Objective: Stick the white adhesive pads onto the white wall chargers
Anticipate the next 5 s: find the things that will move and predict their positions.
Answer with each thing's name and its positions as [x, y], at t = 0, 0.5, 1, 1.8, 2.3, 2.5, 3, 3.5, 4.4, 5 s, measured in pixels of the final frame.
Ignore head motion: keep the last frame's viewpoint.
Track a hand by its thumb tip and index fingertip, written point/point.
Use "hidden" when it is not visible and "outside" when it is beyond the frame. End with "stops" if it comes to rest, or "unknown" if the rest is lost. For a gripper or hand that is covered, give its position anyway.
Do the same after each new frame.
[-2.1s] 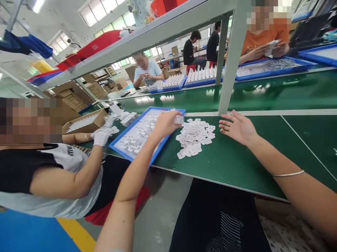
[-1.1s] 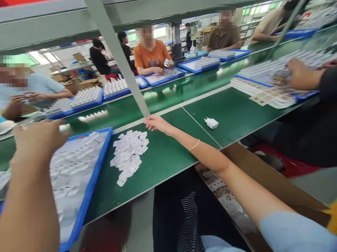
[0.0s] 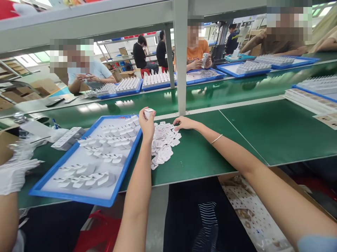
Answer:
white wall charger: [149, 113] [166, 114] [178, 121] [184, 122] [187, 123] [187, 123] [189, 124] [189, 124] [189, 125] [172, 123]
white adhesive pad: hidden [180, 121] [188, 120] [191, 119] [192, 121] [193, 121] [193, 122] [194, 122] [191, 125] [173, 123]
left hand: [154, 111]/[149, 107] [174, 115]/[168, 111] [189, 123]/[183, 120] [192, 128]/[188, 116] [195, 130]/[192, 118] [195, 130]/[192, 118] [196, 131]/[194, 118] [197, 131]/[195, 119] [197, 130]/[194, 121] [173, 113]/[175, 123]
right hand: [174, 128]/[174, 125] [176, 118]/[177, 117] [187, 122]/[186, 117] [193, 121]/[191, 115] [194, 122]/[193, 117] [195, 123]/[194, 118] [194, 124]/[195, 120] [195, 124]/[196, 118] [204, 107]/[193, 118] [195, 112]/[191, 122]

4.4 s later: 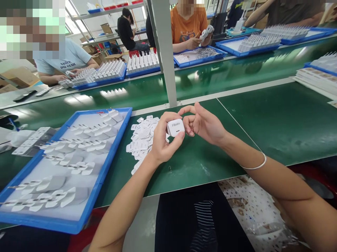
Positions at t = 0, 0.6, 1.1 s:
white wall charger: [174, 128] [153, 124] hidden
white adhesive pad: [176, 127] [154, 124] hidden
left hand: [185, 134]/[181, 122] [153, 110]/[158, 123] [157, 124]/[151, 127]
right hand: [194, 101]/[181, 117] [185, 106]/[180, 120] [184, 109]/[182, 120]

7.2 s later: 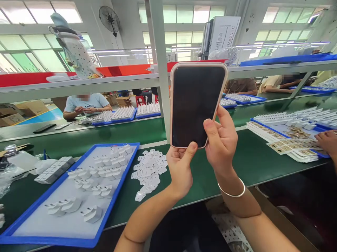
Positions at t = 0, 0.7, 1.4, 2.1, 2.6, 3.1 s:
smartphone in pink case: [196, 105] [197, 109] [182, 119] [186, 128] [120, 89] [39, 60]
left hand: [197, 142]/[192, 141] [194, 145]/[190, 134] [185, 148]/[183, 140] [189, 161]/[188, 156] [103, 121]/[106, 122] [49, 69]/[35, 64]
right hand: [206, 120]/[207, 103] [201, 126]/[203, 111] [191, 134]/[191, 117] unknown

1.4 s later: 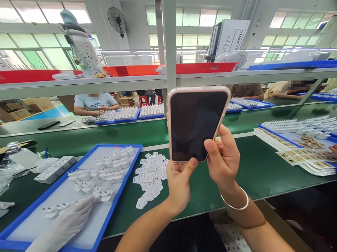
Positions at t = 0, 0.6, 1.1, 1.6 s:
smartphone in pink case: [196, 125] [199, 134] [130, 89] [46, 56]
left hand: [198, 157]/[194, 148] [203, 173]/[201, 167] [109, 124]/[112, 124] [56, 65]/[42, 60]

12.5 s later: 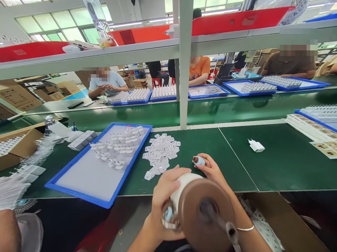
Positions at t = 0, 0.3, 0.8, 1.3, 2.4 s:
speckled white water bottle with brown top: [197, 206] [188, 179] [192, 181] [194, 184] [193, 170]
light blue bottle cap: [199, 161] [216, 156] [209, 164] [206, 171] [196, 153]
left hand: [193, 207]/[178, 184] [193, 190]/[178, 165] [194, 193]/[181, 167] [194, 194]/[185, 171] [197, 178]/[183, 160]
right hand: [197, 165]/[199, 157] [212, 169]/[210, 148] [220, 168]/[195, 167] [199, 177]/[207, 172] [191, 143]/[197, 152]

